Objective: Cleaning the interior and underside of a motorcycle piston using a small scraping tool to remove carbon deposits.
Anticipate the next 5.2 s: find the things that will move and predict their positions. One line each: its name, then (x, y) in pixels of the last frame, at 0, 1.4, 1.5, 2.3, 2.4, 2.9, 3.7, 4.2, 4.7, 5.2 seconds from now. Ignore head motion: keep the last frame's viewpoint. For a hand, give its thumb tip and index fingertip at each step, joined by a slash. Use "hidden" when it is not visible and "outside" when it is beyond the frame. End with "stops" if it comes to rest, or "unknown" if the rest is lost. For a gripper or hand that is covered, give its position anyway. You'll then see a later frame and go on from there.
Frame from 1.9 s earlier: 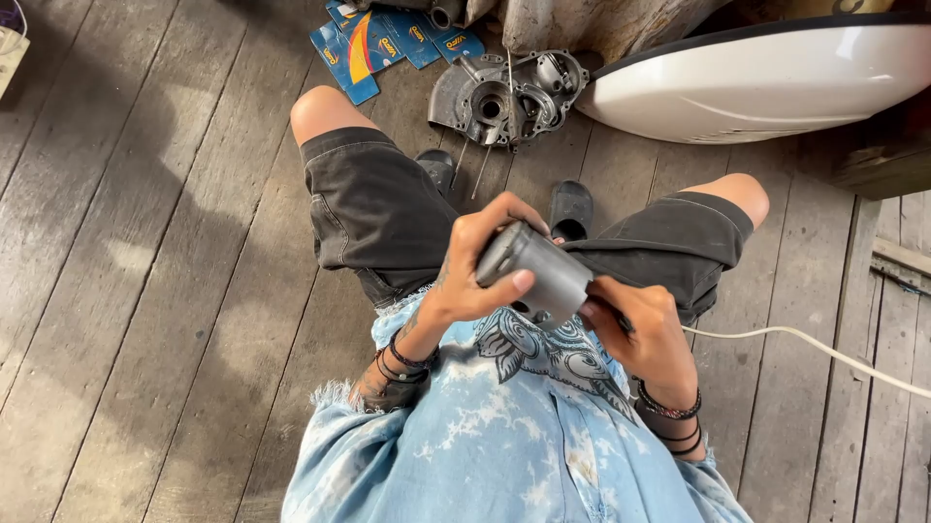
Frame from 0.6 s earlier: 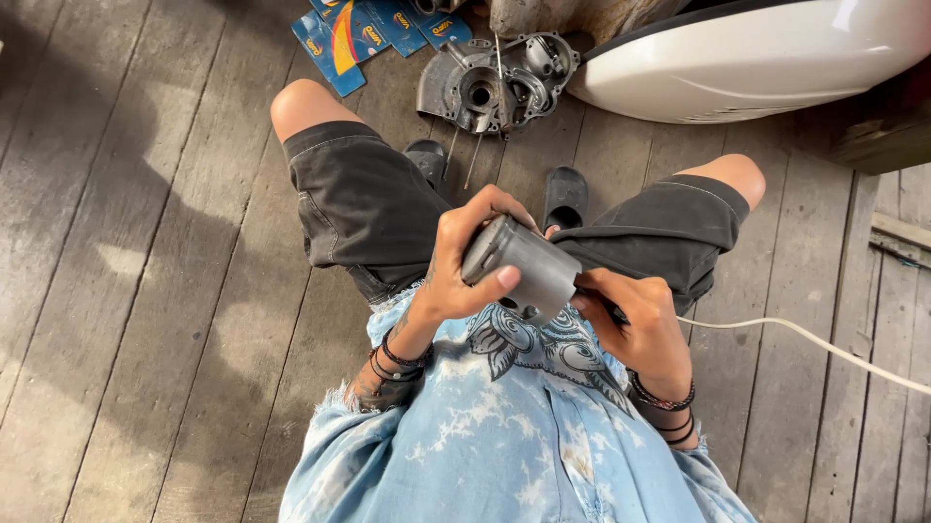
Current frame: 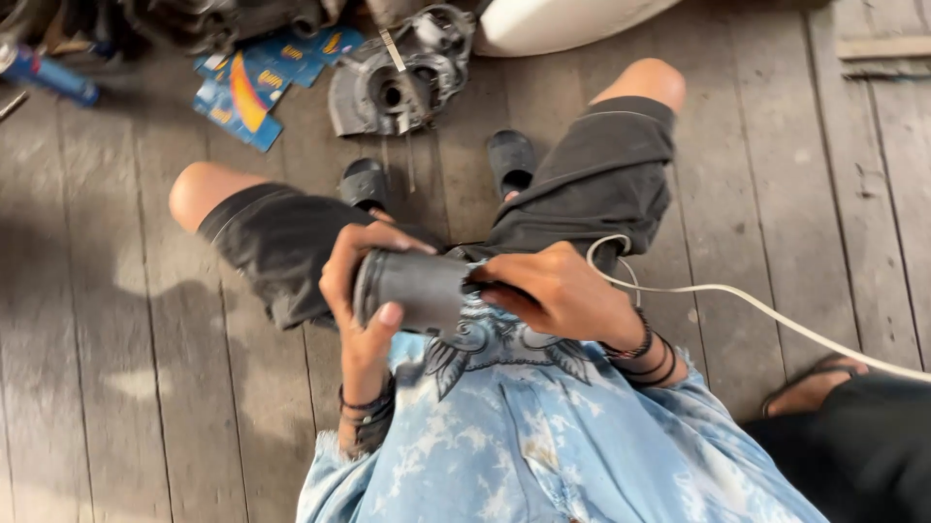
silver metal piston: (412, 292) (381, 303) (377, 304) (367, 282) (381, 277) (410, 281) (395, 286) (387, 296) (358, 268) (385, 285)
small black wire brush: (487, 282) (465, 290) (461, 291) (477, 284) (479, 281) (496, 263) (490, 273) (496, 283) (473, 254) (483, 274)
left hand: (393, 315)/(410, 246) (359, 319)/(370, 257) (355, 320)/(362, 256) (315, 298)/(354, 226) (329, 282)/(377, 224) (392, 292)/(397, 226) (405, 320)/(387, 245) (392, 324)/(380, 249) (305, 282)/(351, 229) (349, 295)/(383, 237)
right hand: (481, 285)/(476, 279) (464, 305)/(456, 287) (465, 306)/(455, 286) (484, 286)/(475, 282) (479, 283)/(469, 275) (488, 264)/(476, 268) (497, 273)/(475, 263) (494, 277)/(470, 268) (503, 266)/(488, 256) (500, 274)/(482, 269)

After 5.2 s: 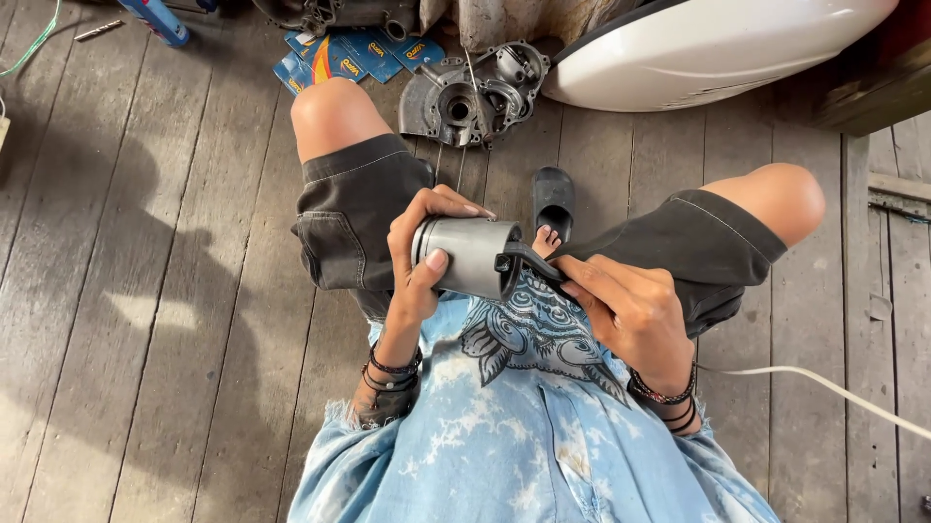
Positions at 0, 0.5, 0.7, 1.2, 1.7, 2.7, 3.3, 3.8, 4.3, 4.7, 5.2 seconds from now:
silver metal piston: (467, 257) (459, 252) (466, 253) (486, 267) (458, 259) (480, 246) (485, 258) (463, 248) (475, 255) (481, 263) (472, 259)
small black wire brush: (553, 273) (543, 273) (544, 275) (550, 280) (606, 250) (562, 286) (555, 283) (555, 282) (561, 288) stops
left hand: (440, 254)/(472, 215) (420, 250)/(461, 210) (428, 251)/(468, 212) (474, 274)/(497, 226) (438, 257)/(464, 219) (439, 233)/(490, 196) (456, 241)/(491, 204) (411, 233)/(459, 202) (427, 227)/(478, 208) (435, 232)/(487, 214) (427, 234)/(472, 210)
right hand: (570, 277)/(552, 269) (569, 285)/(552, 277) (562, 280)/(543, 272) (552, 281)/(539, 276) (619, 262)/(605, 247) (577, 288)/(567, 299) (547, 283)/(535, 288) (561, 282)/(558, 290) (566, 287)/(559, 290) (558, 291)/(550, 296) (565, 295)/(561, 300)

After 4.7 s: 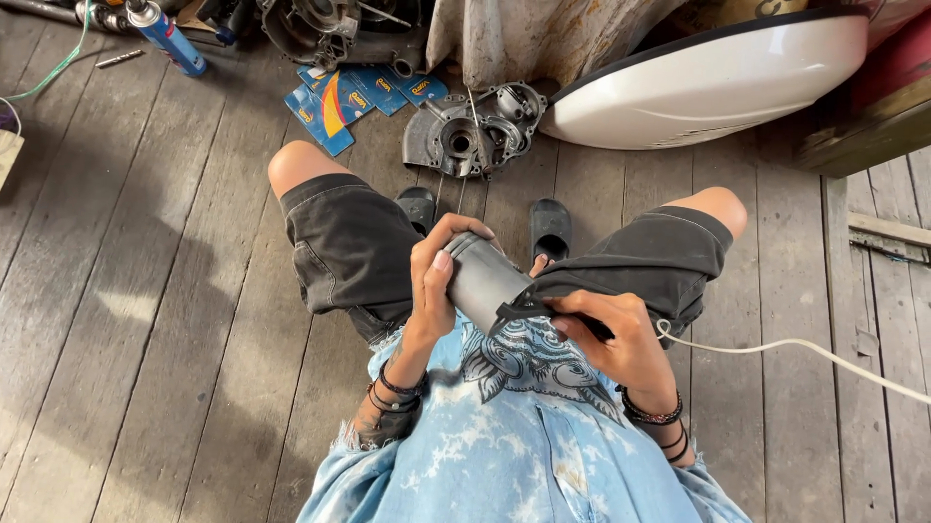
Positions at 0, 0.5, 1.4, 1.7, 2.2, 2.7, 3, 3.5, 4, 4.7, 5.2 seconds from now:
silver metal piston: (484, 282) (475, 278) (493, 293) (488, 296) (477, 292) (489, 293) (483, 291) (492, 294) (489, 293) (499, 296) (444, 260)
small black wire brush: (556, 309) (558, 313) (559, 311) (568, 318) (556, 312) (556, 314) (554, 314) (554, 311) (564, 313) (567, 309) (594, 295)
left hand: (442, 251)/(490, 236) (435, 253)/(476, 232) (460, 272)/(494, 246) (461, 276)/(496, 249) (450, 271)/(484, 244) (476, 276)/(491, 245) (476, 276)/(486, 244) (485, 280)/(494, 248) (480, 277)/(491, 246) (492, 285)/(503, 249) (385, 242)/(436, 214)
right hand: (556, 311)/(548, 316) (563, 315)/(559, 320) (558, 315)/(552, 318) (568, 316)/(562, 320) (559, 317)/(550, 319) (551, 320)/(555, 321) (551, 318)/(553, 324) (546, 317)/(547, 319) (560, 317)/(561, 322) (559, 314)/(559, 318) (600, 302)/(600, 288)

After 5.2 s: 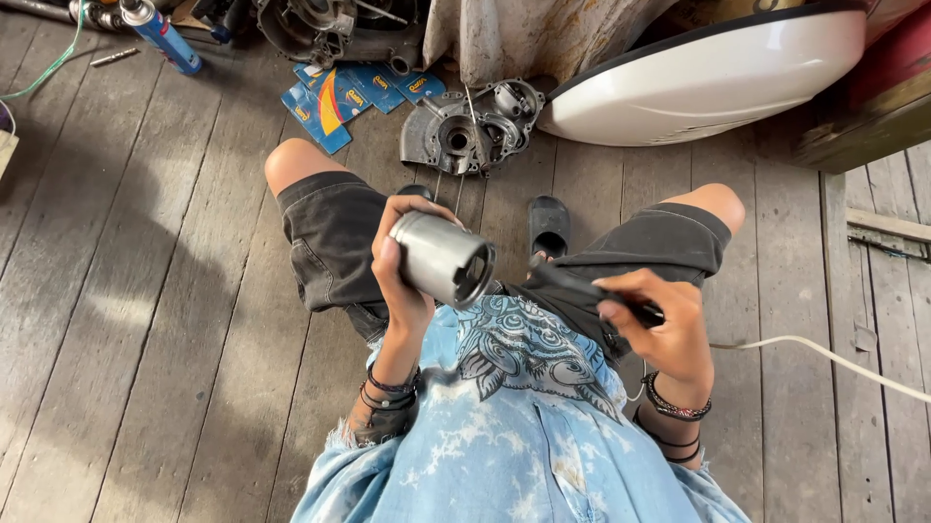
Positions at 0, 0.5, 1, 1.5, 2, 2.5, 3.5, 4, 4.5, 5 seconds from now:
silver metal piston: (442, 259) (463, 256) (469, 270) (455, 258) (491, 254) (461, 261) (494, 259) (505, 265) stops
small black wire brush: (594, 293) (590, 274) (574, 264) (605, 261) (601, 264) (573, 304) (572, 281) (545, 310) (567, 291) (576, 285)
left hand: (383, 241)/(434, 212) (403, 234)/(449, 212) (424, 256)/(453, 226) (397, 233)/(472, 213) (505, 296)/(472, 207) (453, 313)/(468, 182) (507, 309)/(504, 208) (516, 315)/(517, 216) stops
right hand: (599, 300)/(599, 286) (590, 277)/(586, 266) (571, 263)/(584, 261) (613, 263)/(613, 261) (614, 273)/(609, 259) (558, 305)/(564, 304) (572, 286)/(578, 278) (531, 312)/(544, 306) (557, 299)/(569, 292) (573, 291)/(577, 281)

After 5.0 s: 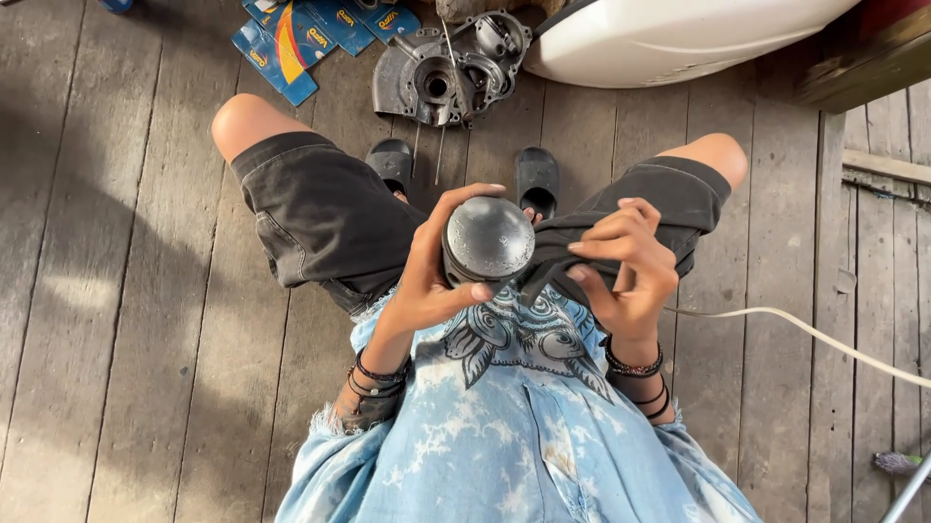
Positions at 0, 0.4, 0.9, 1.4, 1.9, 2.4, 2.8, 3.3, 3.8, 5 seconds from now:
silver metal piston: (487, 244) (488, 259) (488, 262) (477, 254) (480, 254) (481, 266) (493, 302) (479, 301) (462, 305) (471, 314)
small black wire brush: (570, 260) (585, 232) (584, 263) (562, 284) (575, 258) (562, 264) (561, 271) (567, 274) (567, 308) (586, 301)
left hand: (504, 303)/(506, 187) (515, 314)/(489, 194) (526, 298)/(508, 216) (509, 272)/(499, 209) (511, 277)/(502, 213) (521, 313)/(503, 212) (514, 351)/(531, 257) (488, 356)/(520, 252) (455, 364)/(499, 262) (473, 373)/(507, 274)
right hand: (568, 267)/(571, 254) (594, 234)/(589, 214) (568, 260)/(574, 251) (553, 285)/(560, 282) (564, 258)/(570, 248) (563, 260)/(564, 251) (560, 278)/(567, 265) (572, 291)/(576, 269) (571, 314)/(578, 302) (591, 311)/(596, 295)

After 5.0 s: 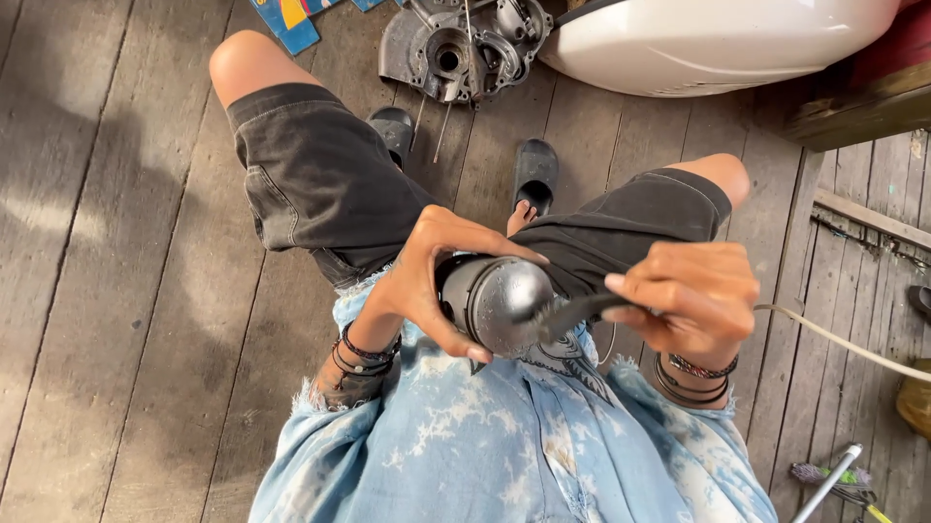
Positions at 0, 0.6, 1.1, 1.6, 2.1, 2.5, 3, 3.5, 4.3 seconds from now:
silver metal piston: (496, 302) (509, 303) (517, 305) (517, 300) (516, 295) (512, 290) (498, 276) (502, 277) (504, 259)
small black wire brush: (605, 302) (611, 310) (603, 303) (595, 296) (597, 295) (604, 298) (604, 301) (609, 301) (619, 257)
left hand: (492, 363)/(536, 266) (510, 357)/(553, 268) (524, 359)/(558, 267) (527, 356)/(559, 264) (526, 345)/(555, 255) (522, 342)/(552, 250) (504, 324)/(536, 230) (507, 327)/(539, 236) (542, 317)/(524, 209)
right hand: (613, 313)/(614, 298) (617, 325)/(620, 301) (606, 315)/(612, 285) (601, 301)/(607, 275) (597, 305)/(606, 279) (604, 309)/(617, 284) (607, 306)/(616, 288) (608, 311)/(616, 286) (615, 271)/(625, 258)

